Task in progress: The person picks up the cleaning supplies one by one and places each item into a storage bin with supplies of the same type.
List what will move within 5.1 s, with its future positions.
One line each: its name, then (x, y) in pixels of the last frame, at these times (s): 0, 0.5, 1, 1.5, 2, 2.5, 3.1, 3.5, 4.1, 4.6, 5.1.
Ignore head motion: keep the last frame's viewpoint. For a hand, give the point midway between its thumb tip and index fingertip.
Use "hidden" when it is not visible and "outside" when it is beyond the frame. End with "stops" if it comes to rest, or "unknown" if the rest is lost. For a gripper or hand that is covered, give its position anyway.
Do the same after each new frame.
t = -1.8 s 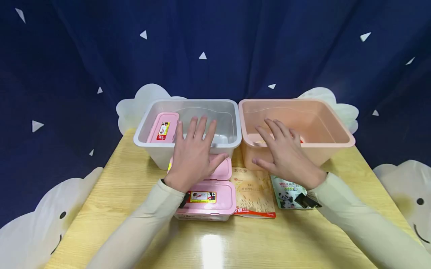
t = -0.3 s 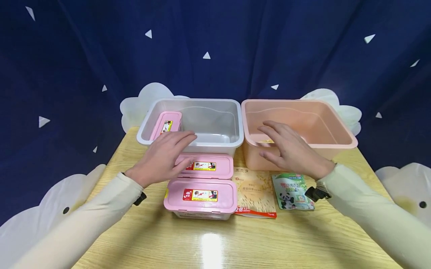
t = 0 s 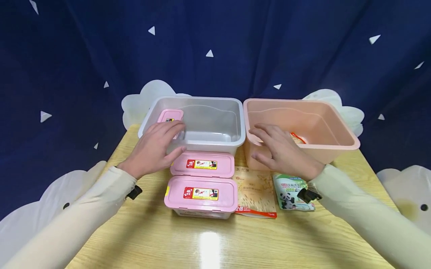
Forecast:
left hand: (187, 137) (175, 133) (156, 129) (154, 126) stops
right hand: (253, 142) (235, 143) (225, 138) (205, 136) (198, 141) (200, 141) (204, 156) (211, 168) (206, 195) (202, 198) (200, 203)

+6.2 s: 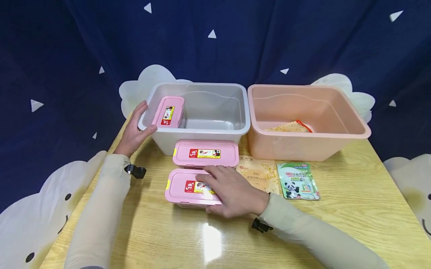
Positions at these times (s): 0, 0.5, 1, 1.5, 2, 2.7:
pink-lidded plastic box: (202, 189) (203, 189) (207, 194) (215, 193) (221, 174) (221, 133)
right hand: (203, 193) (202, 193) (207, 199) (218, 199) (227, 180) (226, 136)

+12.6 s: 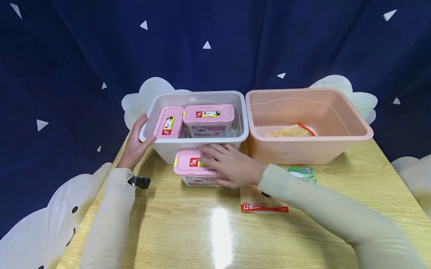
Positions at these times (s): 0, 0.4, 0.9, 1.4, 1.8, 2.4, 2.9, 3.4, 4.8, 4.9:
pink-lidded plastic box: (205, 166) (205, 167) (204, 168) (204, 167) (204, 168) (203, 169) (203, 169) (203, 168) (214, 184) (215, 185)
right hand: (208, 171) (209, 174) (207, 169) (207, 170) (207, 170) (207, 171) (207, 171) (206, 170) (219, 188) (220, 189)

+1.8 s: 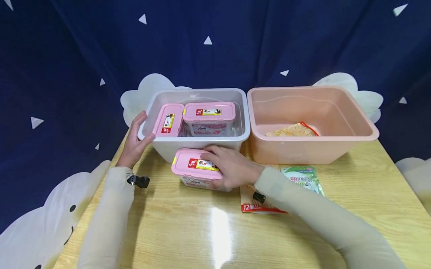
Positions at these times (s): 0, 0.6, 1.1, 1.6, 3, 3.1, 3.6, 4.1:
pink-lidded plastic box: (204, 168) (203, 169) (203, 168) (203, 168) (214, 184) (215, 186) (221, 175) (222, 141)
right hand: (207, 170) (207, 171) (207, 171) (206, 169) (219, 189) (220, 190) (227, 182) (229, 146)

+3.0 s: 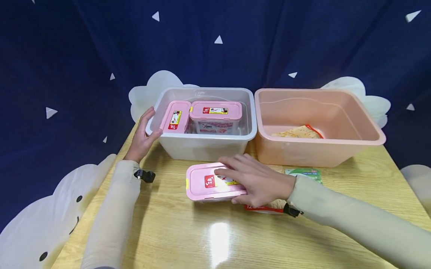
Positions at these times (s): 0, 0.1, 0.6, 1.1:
pink-lidded plastic box: (220, 182) (221, 183) (228, 172) (232, 138)
right hand: (225, 187) (226, 187) (234, 179) (239, 144)

